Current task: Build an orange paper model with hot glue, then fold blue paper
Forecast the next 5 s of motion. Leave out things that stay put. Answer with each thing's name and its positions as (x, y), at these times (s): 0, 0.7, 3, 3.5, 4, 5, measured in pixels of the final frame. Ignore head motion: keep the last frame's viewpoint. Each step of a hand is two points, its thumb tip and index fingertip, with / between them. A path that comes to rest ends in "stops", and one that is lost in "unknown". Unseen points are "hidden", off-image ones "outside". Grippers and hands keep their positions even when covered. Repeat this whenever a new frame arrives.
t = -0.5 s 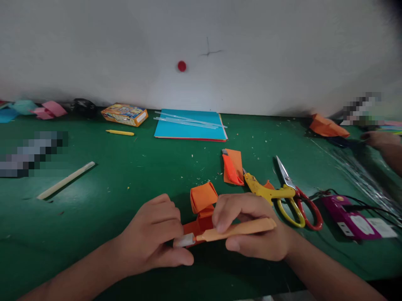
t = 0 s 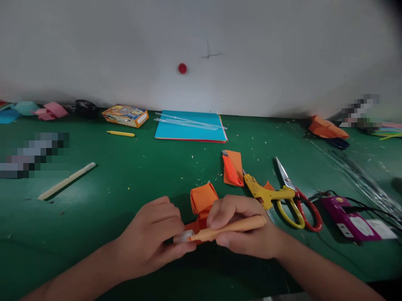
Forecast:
orange marker: (226, 229) (216, 228) (94, 206) stops
white marker: (67, 181) (67, 181) (130, 151) (262, 223) (245, 216) (225, 208)
left hand: (195, 241)/(175, 244) (192, 237)/(176, 241) (123, 139)/(139, 131) (237, 240)/(256, 217) (177, 221)/(171, 238) (209, 250)/(207, 238)
right hand: (216, 244)/(218, 232) (207, 237)/(210, 227) (223, 221)/(214, 222) (295, 249)/(254, 220) unknown

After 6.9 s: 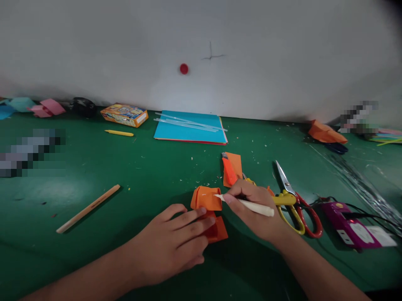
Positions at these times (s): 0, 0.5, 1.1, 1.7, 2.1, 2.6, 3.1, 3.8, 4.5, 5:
white marker: (245, 204) (237, 216) (251, 217) (232, 236) (228, 262) (147, 178) (150, 177) (152, 179) (143, 174) (142, 175)
orange paper model: (209, 213) (209, 213) (209, 213) (209, 213) (209, 213) (209, 213) (193, 221) (189, 211) (283, 113) (261, 126)
left hand: (205, 252)/(208, 241) (206, 253)/(208, 241) (206, 256)/(207, 245) (194, 236)/(196, 227) (203, 259)/(195, 257) (139, 188)/(137, 186) (140, 185)/(139, 183) (141, 186)/(140, 184) (134, 181)/(132, 185) unknown
right hand: (225, 194)/(232, 205) (217, 211)/(223, 218) (228, 213)/(233, 218) (216, 254)/(220, 237) (207, 279)/(213, 271) (214, 244)/(197, 186) (204, 227)/(185, 202) (198, 215)/(179, 191) (280, 118)/(286, 107) (258, 132)/(259, 122)

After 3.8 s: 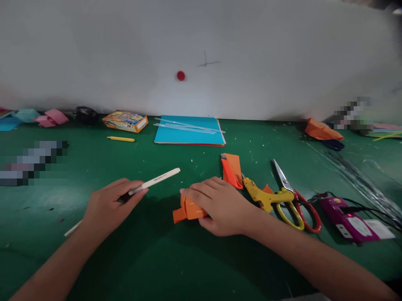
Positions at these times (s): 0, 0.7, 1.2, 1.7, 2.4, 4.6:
white marker: (154, 181) (146, 176) (144, 177) (143, 177) (148, 181) (143, 165)
orange paper model: (190, 209) (277, 115) (257, 128) (261, 127) (266, 125) (266, 125)
bunch of clear glue sticks: (190, 127) (190, 127) (190, 127) (190, 127) (180, 125) (197, 111)
right hand: (200, 215)/(181, 192) (275, 119)/(280, 107) (255, 132)/(256, 123) unknown

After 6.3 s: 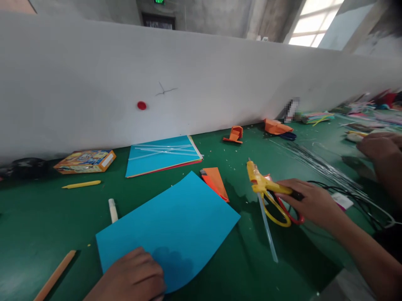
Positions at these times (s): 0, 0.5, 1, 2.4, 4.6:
blue paper sheet: hidden hidden (167, 235) (166, 231) (186, 265)
yellow hot glue gun: (265, 183) (250, 180) (249, 178) (264, 178) (268, 195)
right hand: (278, 192)/(274, 186) (259, 188)/(258, 183) (259, 182)/(258, 178) (270, 190)/(272, 183) (216, 197)/(213, 184)

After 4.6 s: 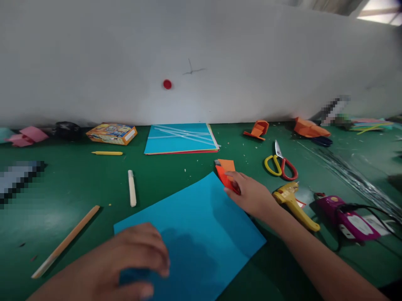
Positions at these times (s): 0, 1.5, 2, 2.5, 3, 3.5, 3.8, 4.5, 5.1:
orange marker: (67, 242) (65, 197) (101, 180) hidden hidden hidden (75, 191) stops
white marker: (132, 188) (132, 188) (132, 188) (114, 187) (87, 185) (47, 181) stops
blue paper sheet: (192, 241) (200, 214) (200, 214) (200, 214) (200, 214) (200, 214) (184, 227) (170, 231) (170, 234)
orange utility knife: (224, 176) (243, 170) (243, 171) (242, 170) (242, 171) (238, 169) (238, 170) (243, 172) (243, 172)
orange paper strip: (229, 167) (234, 161) (232, 175) stops
left hand: (152, 285)/(165, 275) (64, 200)/(64, 199) (93, 182)/(100, 177) unknown
right hand: (228, 188)/(226, 175) (244, 178)/(240, 168) (242, 179)/(238, 169) (242, 180)/(238, 170) (242, 181)/(238, 171) (238, 181)/(234, 179) (231, 190)/(226, 182) (222, 216)/(202, 208) (222, 206)/(207, 200)

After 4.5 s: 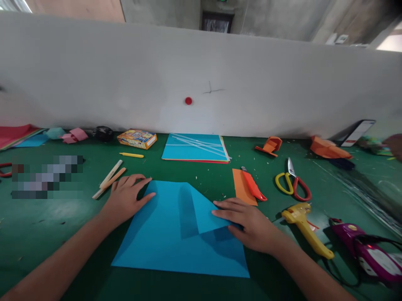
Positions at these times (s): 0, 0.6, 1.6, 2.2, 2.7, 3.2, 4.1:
blue paper sheet: (183, 227) (183, 230) (183, 229) (182, 232) (184, 234) (193, 228) (213, 192)
left hand: (152, 192)/(151, 180) (151, 194)/(150, 184) (150, 175)/(150, 177) (136, 175)/(136, 178) unknown
right hand: (229, 223)/(212, 212) (231, 214)/(216, 206) (230, 210)/(219, 204) (231, 210)/(220, 204) (230, 211)/(220, 205) (236, 199)/(234, 204) (252, 188)/(252, 190)

